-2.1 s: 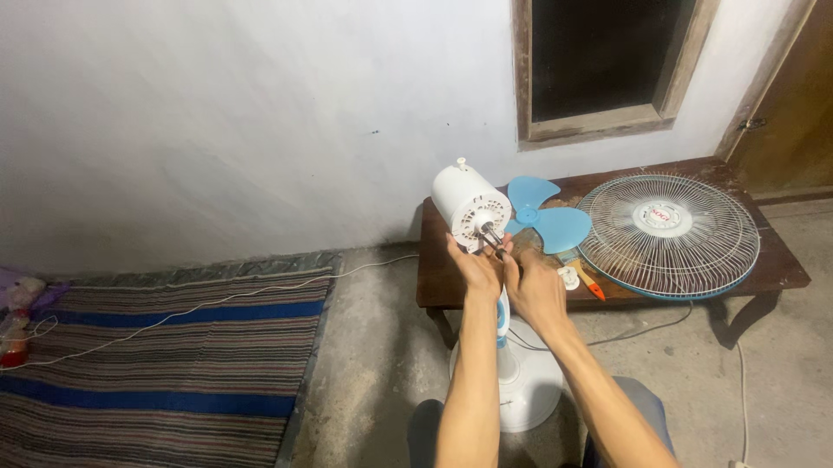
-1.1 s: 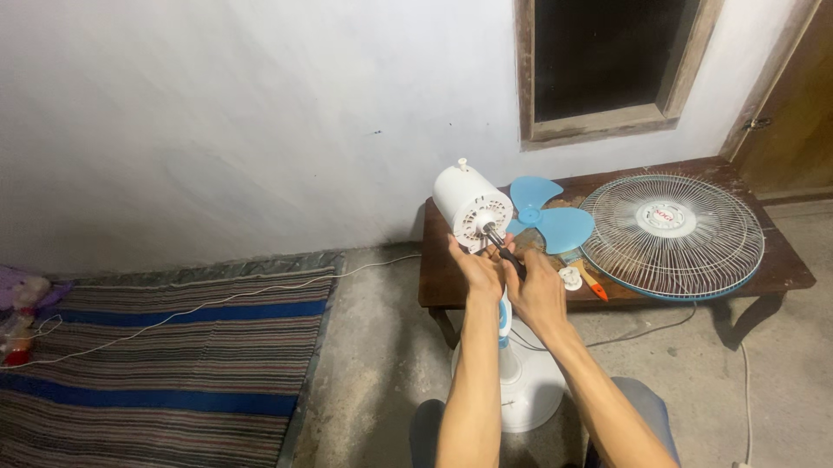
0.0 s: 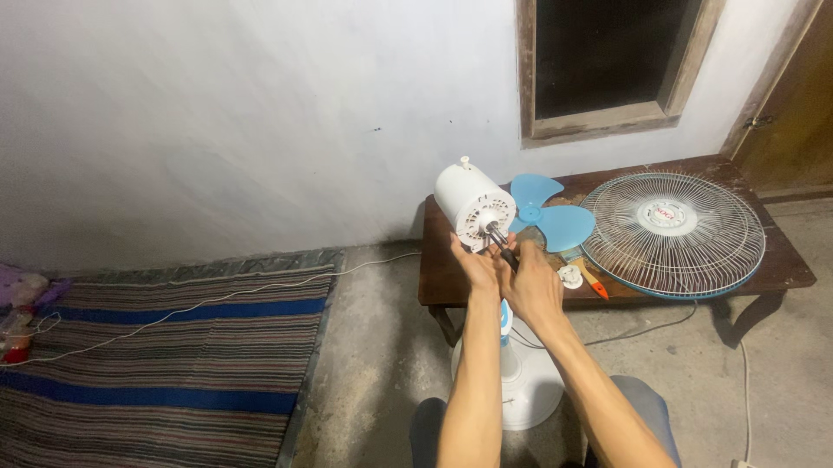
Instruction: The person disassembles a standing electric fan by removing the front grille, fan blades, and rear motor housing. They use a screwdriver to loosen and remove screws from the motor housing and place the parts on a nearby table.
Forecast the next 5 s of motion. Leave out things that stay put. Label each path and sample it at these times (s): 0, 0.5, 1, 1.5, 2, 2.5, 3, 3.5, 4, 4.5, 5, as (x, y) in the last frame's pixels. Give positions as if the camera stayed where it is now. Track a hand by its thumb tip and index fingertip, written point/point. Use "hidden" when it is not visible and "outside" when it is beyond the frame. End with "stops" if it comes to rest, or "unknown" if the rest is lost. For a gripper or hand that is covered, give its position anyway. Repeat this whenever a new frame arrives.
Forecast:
black-handled screwdriver: (506, 255) (506, 252) (503, 250) (500, 248) (502, 245) (505, 247) (541, 266) (569, 296) (553, 297) (549, 300) (565, 295)
left hand: (449, 237)/(482, 220) (449, 238)/(486, 222) (448, 240)/(482, 222) (449, 240)/(480, 220) (450, 240)/(479, 219) (450, 240)/(480, 223) (457, 270)/(482, 261) (531, 302)/(542, 305) (530, 303)/(531, 308) (529, 301)/(531, 309) (541, 296)/(541, 301)
right hand: (501, 260)/(520, 254) (504, 257)/(516, 252) (501, 257)/(510, 241) (497, 257)/(499, 234) (492, 253)/(497, 238) (498, 252)/(501, 240) (537, 274)/(537, 257) (568, 300)/(568, 285) (554, 311)/(555, 297) (550, 312)/(552, 296) (561, 298)/(568, 292)

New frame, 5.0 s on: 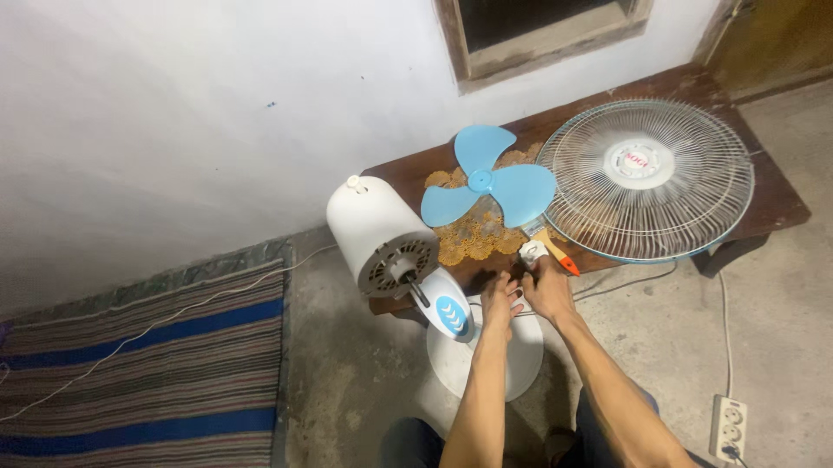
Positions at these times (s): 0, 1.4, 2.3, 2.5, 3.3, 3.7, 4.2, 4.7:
black-handled screwdriver: (531, 270) (408, 295) (405, 292) stops
left hand: (505, 274)/(507, 275) (327, 220)/(360, 203) (345, 226)/(363, 201) (344, 226)/(359, 206) (340, 222)/(355, 200) (341, 216)/(358, 197) (348, 221)/(352, 200) (342, 224)/(352, 196)
right hand: (526, 275)/(534, 265) (403, 311)/(418, 290) (402, 308)/(419, 295) (402, 311)/(415, 293) (400, 307)/(412, 292) (397, 307)/(410, 291) (402, 291)/(412, 292) (402, 300)/(411, 292)

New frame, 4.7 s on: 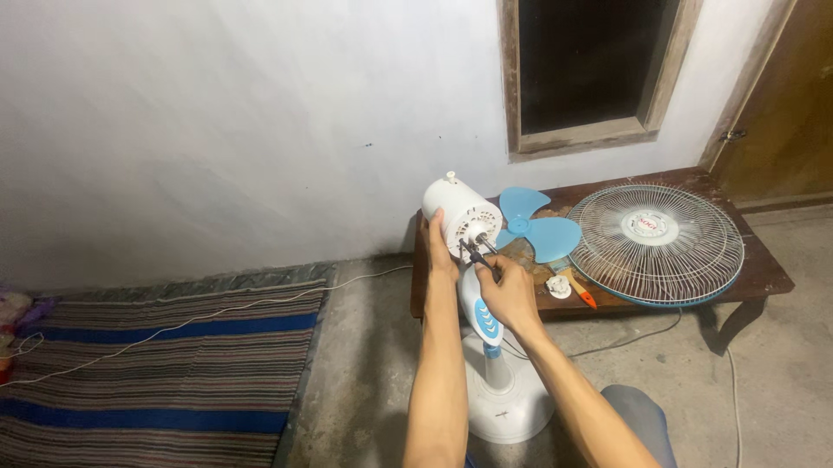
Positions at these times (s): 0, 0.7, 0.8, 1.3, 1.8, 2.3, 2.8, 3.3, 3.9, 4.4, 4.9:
left hand: (436, 211)/(439, 199) (433, 193)/(425, 202) (439, 195)/(427, 199) (441, 196)/(433, 199) (440, 197)/(431, 202) (440, 198)/(431, 203) (440, 198)/(435, 201) (441, 198)/(435, 203) (437, 229)/(461, 236) (436, 231)/(463, 230) (433, 234)/(457, 236)
right hand: (480, 264)/(482, 266) (476, 261)/(480, 263) (477, 263)/(480, 267) (472, 270)/(481, 261) (474, 275)/(484, 262) (476, 273)/(484, 263) (477, 274)/(484, 265) (473, 279)/(481, 266) (470, 273)/(477, 262) (464, 277)/(473, 266) (473, 276)/(477, 263)

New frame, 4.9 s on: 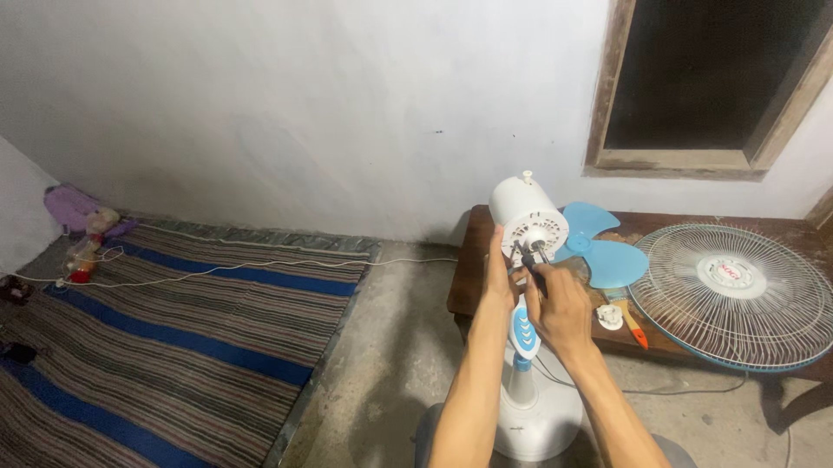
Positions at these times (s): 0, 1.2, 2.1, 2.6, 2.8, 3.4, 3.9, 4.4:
left hand: (496, 230)/(518, 237) (496, 225)/(524, 235) (496, 229)/(520, 236) (496, 233)/(515, 234) (496, 230)/(521, 236) (495, 233)/(517, 237) (495, 237)/(514, 241) (492, 253)/(497, 261)

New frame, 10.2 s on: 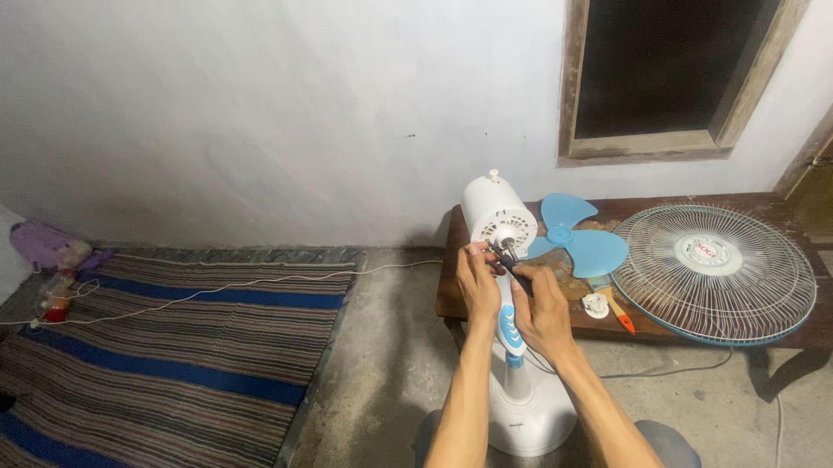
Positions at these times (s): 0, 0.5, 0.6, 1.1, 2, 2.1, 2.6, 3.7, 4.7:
black-handled screwdriver: (509, 265) (510, 265) (514, 266) (513, 266) (510, 268) (511, 270) (522, 283) (652, 298) (616, 319)
small metal screw: hidden hidden hidden hidden hidden (492, 250) (490, 245) (603, 298) (577, 320)
left hand: (472, 246)/(487, 246) (474, 245)/(489, 246) (474, 245)/(489, 246) (474, 246)/(488, 246) (474, 250)/(488, 251) (473, 251)/(488, 252) (492, 243)/(493, 256) (597, 302)/(599, 294) (577, 321)/(576, 317)
right hand: (515, 284)/(518, 270) (514, 284)/(519, 271) (516, 282)/(524, 269) (515, 279)/(525, 266) (517, 285)/(520, 273) (517, 287)/(522, 275) (528, 305)/(535, 295) (685, 309)/(682, 308) (623, 319)/(622, 322)

